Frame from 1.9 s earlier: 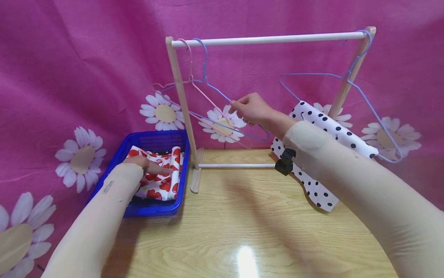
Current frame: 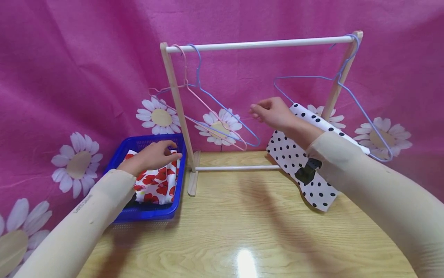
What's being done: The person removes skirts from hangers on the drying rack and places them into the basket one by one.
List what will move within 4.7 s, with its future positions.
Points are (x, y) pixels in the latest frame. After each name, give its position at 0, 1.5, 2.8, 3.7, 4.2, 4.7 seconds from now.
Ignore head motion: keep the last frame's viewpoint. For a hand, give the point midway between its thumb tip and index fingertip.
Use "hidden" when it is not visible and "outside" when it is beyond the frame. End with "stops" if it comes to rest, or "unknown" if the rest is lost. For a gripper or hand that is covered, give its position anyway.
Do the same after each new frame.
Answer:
left hand: (185, 151) (226, 165) (258, 169) (274, 169) (280, 171) (282, 170)
right hand: (252, 109) (285, 129) (319, 125) (355, 103) (357, 105) (353, 108)

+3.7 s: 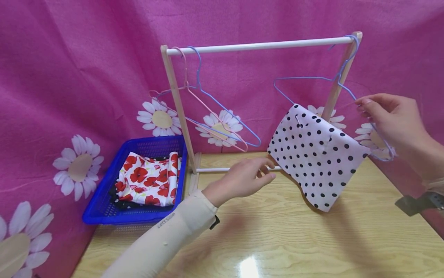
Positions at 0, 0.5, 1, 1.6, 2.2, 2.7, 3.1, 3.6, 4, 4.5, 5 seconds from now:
white skirt with black polka dots: (316, 157) (316, 157) (316, 157) (316, 157) (316, 157) (316, 157) (313, 159) (311, 159) (308, 159) (306, 160) (303, 160)
blue wire hanger: (335, 107) (335, 107) (335, 106) (333, 107) (332, 108) (332, 108) (331, 108) (328, 108) (323, 108) (319, 108) (313, 108)
left hand: (275, 170) (281, 172) (283, 171) (285, 171) (291, 170) (292, 171) (289, 171) (286, 169) (284, 168) (280, 168) (278, 169)
right hand: (356, 103) (357, 105) (354, 108) (350, 116) (350, 117) (349, 117) (349, 118) (347, 116) (343, 117) (338, 117) (333, 117)

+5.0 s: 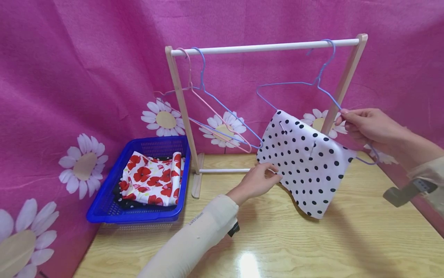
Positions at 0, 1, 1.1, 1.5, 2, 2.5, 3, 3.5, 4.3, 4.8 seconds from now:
white skirt with black polka dots: (304, 161) (295, 162) (295, 163) (292, 163) (288, 163) (284, 163) (282, 163) (282, 163) (276, 166) (274, 166)
blue wire hanger: (316, 110) (304, 111) (304, 111) (301, 111) (296, 112) (292, 111) stops
left hand: (280, 172) (273, 172) (273, 172) (269, 172) (265, 173) (264, 174) (265, 177) (266, 179) (258, 174) (249, 167)
right hand: (337, 119) (324, 120) (324, 120) (321, 121) (317, 121) (312, 123) stops

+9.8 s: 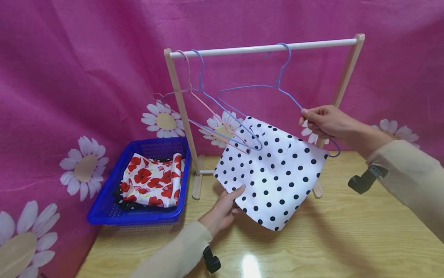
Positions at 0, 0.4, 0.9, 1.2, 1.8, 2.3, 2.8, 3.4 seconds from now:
white skirt with black polka dots: (272, 172) (266, 172) (261, 172) (260, 173) (258, 175) (255, 176) (252, 179) (247, 179)
left hand: (247, 184) (242, 185) (237, 185) (239, 188) (240, 193) (239, 199) (235, 204) (224, 214)

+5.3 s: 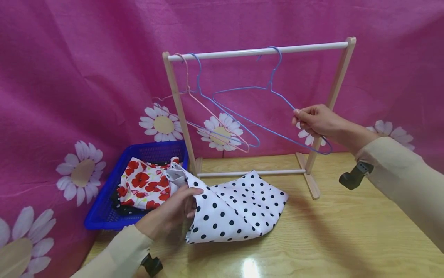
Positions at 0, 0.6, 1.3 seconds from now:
white skirt with black polka dots: (230, 209) (227, 203) (215, 194)
left hand: (207, 188) (205, 180) (198, 166)

